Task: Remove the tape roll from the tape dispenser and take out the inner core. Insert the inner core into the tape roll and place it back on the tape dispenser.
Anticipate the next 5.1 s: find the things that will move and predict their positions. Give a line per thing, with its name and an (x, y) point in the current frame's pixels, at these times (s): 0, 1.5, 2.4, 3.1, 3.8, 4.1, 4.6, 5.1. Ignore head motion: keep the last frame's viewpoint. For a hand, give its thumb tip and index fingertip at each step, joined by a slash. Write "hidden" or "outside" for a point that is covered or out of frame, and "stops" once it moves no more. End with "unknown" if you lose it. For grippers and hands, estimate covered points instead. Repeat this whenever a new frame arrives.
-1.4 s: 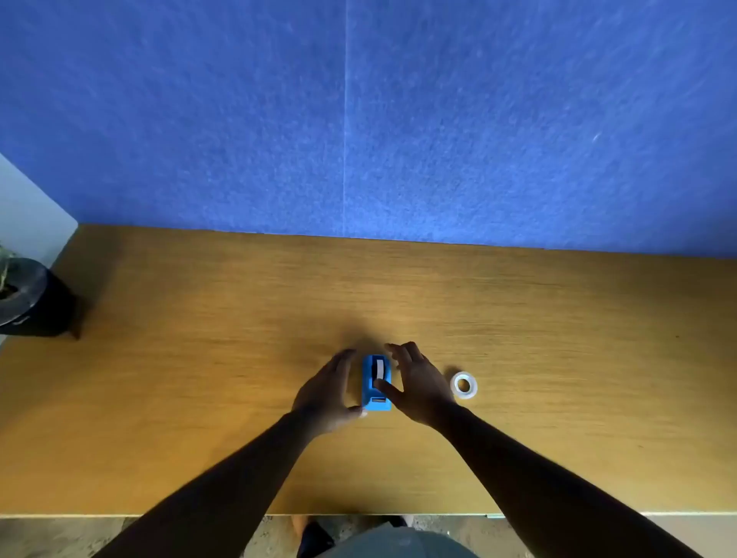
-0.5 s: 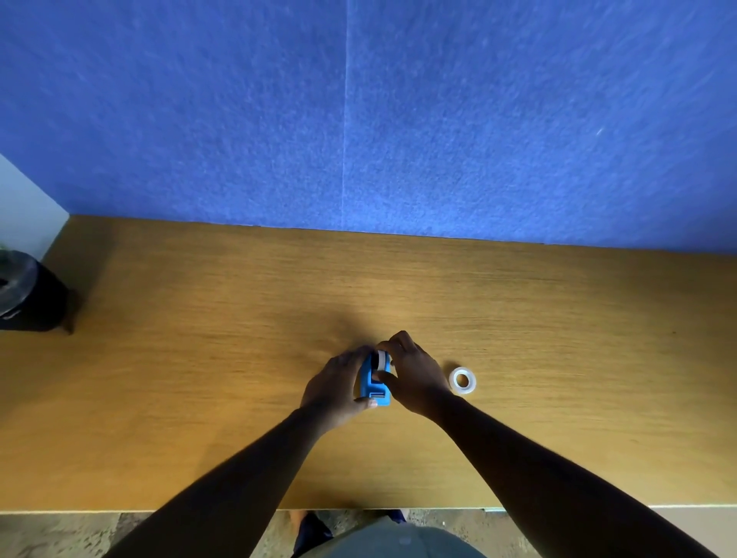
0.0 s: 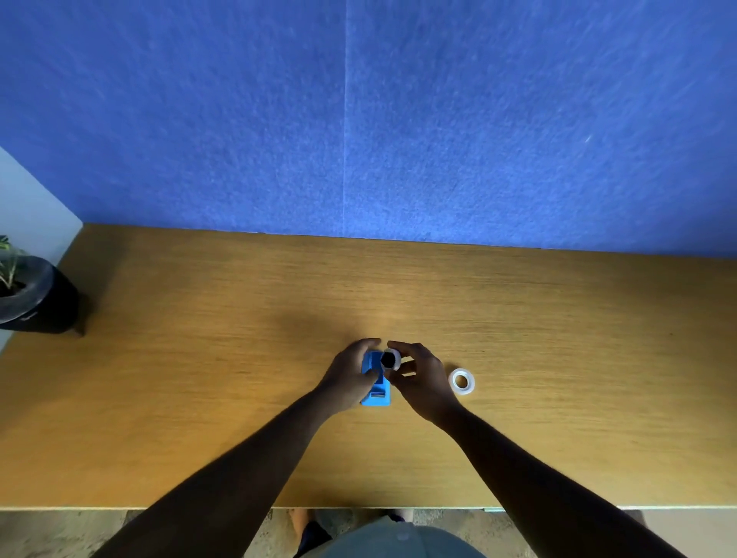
thin white tape roll: (391, 359) (439, 336) (428, 345) stops
black inner core: (388, 360) (434, 337) (462, 255) (462, 255) (462, 255) (462, 255) (460, 264) (444, 292)
left hand: (376, 370)/(377, 338) (441, 343)/(436, 335) (426, 345)/(421, 340) (375, 329)/(381, 330) (371, 312)/(361, 288) (377, 302)/(366, 268) (376, 301)/(365, 273) (387, 306)/(379, 287)
right hand: (389, 373)/(388, 345) (446, 337)/(448, 332) (442, 348)/(443, 340) (444, 352)/(438, 350) (461, 292)/(458, 294) (462, 265)/(468, 251) (466, 270)/(456, 261) (437, 297)/(449, 288)

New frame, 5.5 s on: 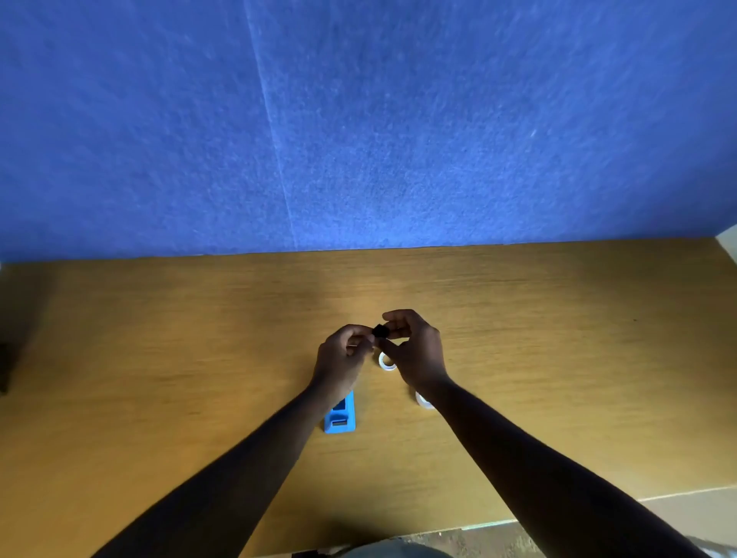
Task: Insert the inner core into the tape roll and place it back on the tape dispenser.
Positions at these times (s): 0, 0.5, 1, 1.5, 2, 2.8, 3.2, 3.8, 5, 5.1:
black inner core: (381, 331) (366, 364) (374, 380) (372, 391) (390, 383) (384, 381) (378, 375) (370, 366) (331, 386) (330, 387)
thicker white tape roll: (424, 400) (426, 398) (429, 395) (426, 392) (399, 381) (379, 378) (371, 373) (370, 367) (333, 383) (332, 384)
left hand: (372, 338)/(373, 335) (364, 369)/(365, 361) (369, 380)/(372, 371) (368, 388)/(370, 381) (385, 384)/(383, 373) (375, 381)/(375, 371) (383, 377)/(378, 370) (365, 365)/(368, 356) (337, 392)/(325, 362) (338, 396)/(320, 362)
right hand: (375, 343)/(386, 318) (388, 383)/(394, 355) (426, 418)/(429, 378) (419, 409)/(422, 379) (397, 402)/(399, 364) (378, 405)/(381, 363) (372, 398)/(375, 354) (378, 384)/(386, 364) (342, 402)/(349, 363) (334, 404)/(339, 362)

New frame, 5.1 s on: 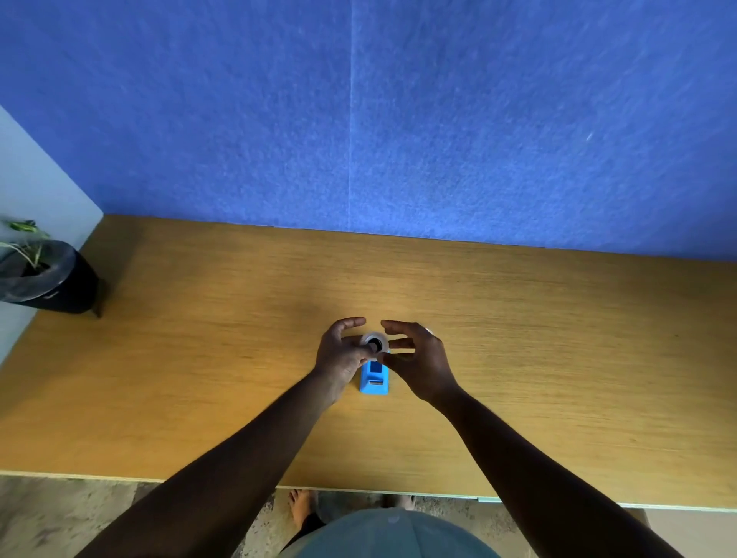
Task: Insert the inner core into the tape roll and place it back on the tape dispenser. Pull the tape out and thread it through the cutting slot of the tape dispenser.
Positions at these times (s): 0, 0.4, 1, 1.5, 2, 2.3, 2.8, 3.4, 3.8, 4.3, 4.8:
left hand: (380, 353)/(367, 322) (377, 351)/(369, 335) (381, 351)/(372, 339) (363, 340)/(369, 336) (353, 347)/(356, 339) (362, 358)/(360, 338) (365, 361)/(362, 339) (365, 355)/(363, 335) (379, 348)/(378, 332) (373, 339)/(378, 342) (379, 373)/(378, 344)
right hand: (377, 358)/(384, 324) (383, 347)/(382, 334) (377, 367)/(379, 328) (380, 366)/(380, 333) (377, 366)/(378, 333) (377, 365)/(376, 334) (378, 365)/(378, 334) (376, 367)/(374, 336) (383, 364)/(387, 329) (381, 369)/(379, 345) (381, 365)/(377, 351)

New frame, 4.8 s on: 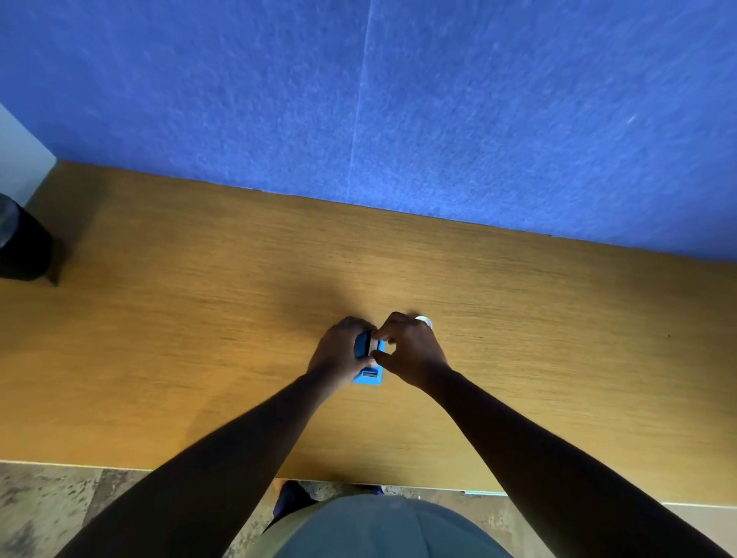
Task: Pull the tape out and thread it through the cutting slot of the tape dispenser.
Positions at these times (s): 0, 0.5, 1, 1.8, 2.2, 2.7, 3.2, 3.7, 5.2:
left hand: (374, 364)/(374, 333) (378, 364)/(371, 334) (379, 365)/(370, 334) (378, 368)/(376, 336) (377, 368)/(375, 335) (377, 367)/(374, 332) (377, 366)/(375, 333) (376, 365)/(373, 332) (351, 352)/(376, 322)
right hand: (376, 356)/(373, 341) (378, 343)/(373, 331) (380, 344)/(372, 331) (383, 352)/(381, 344) (382, 355)/(379, 343) (386, 353)/(382, 355) (382, 351)/(378, 344) (382, 352)/(384, 351) (378, 358)/(376, 370)

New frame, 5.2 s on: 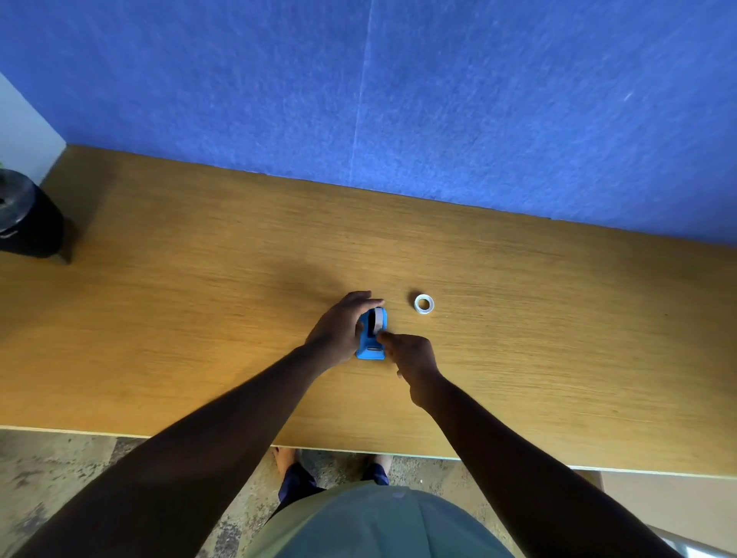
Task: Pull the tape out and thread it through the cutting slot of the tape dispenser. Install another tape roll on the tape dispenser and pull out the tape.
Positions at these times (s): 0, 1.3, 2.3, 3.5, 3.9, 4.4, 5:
black inner core: (373, 320) (373, 320) (373, 318) (389, 302) (389, 311) (378, 315) (372, 318)
thicker white tape roll: (379, 320) (379, 320) (378, 320) (383, 303) (385, 311) (381, 316) (376, 319)
left hand: (356, 326)/(380, 297) (360, 332)/(369, 299) (359, 325)/(363, 298) (385, 302)/(382, 285) (389, 317)/(377, 285) (357, 304)/(362, 290) (351, 311)/(365, 301)
right hand: (382, 331)/(380, 344) (403, 324)/(386, 336) (369, 304)/(384, 302) (398, 318)/(388, 311) (379, 295)/(389, 297) (380, 303)/(389, 297) (370, 302)/(379, 296)

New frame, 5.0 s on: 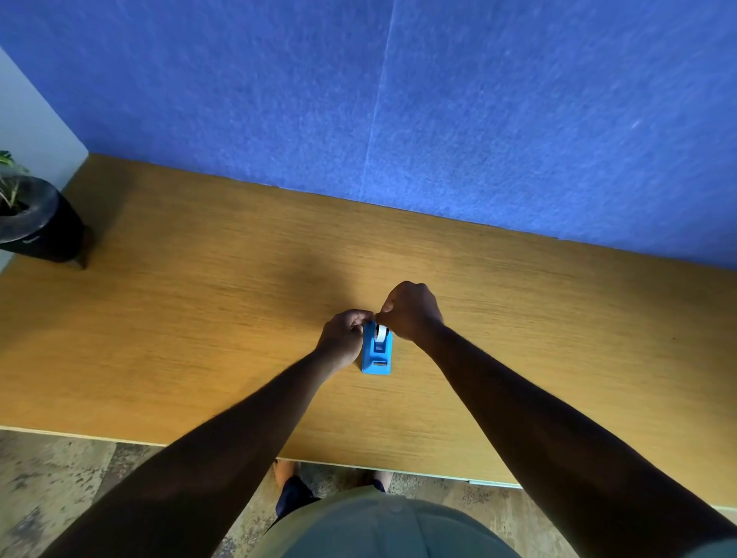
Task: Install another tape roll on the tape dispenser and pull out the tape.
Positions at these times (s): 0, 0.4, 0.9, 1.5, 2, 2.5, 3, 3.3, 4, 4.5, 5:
left hand: (358, 325)/(372, 315) (359, 326)/(371, 315) (365, 330)/(371, 317) (380, 345)/(378, 319) (381, 347)/(378, 320) (382, 346)/(380, 319) (381, 347)/(375, 321) (382, 347)/(377, 323) (384, 346)/(380, 320) (383, 347)/(379, 318) (366, 352)/(375, 316)
right hand: (377, 316)/(387, 311) (377, 318)/(388, 313) (379, 321)/(389, 319) (393, 333)/(394, 331) (390, 335)/(396, 337) (392, 338)/(396, 338) (385, 341)/(383, 326) (387, 339)/(382, 324) (395, 340)/(394, 363) (379, 355)/(384, 365) (382, 350)/(382, 357)

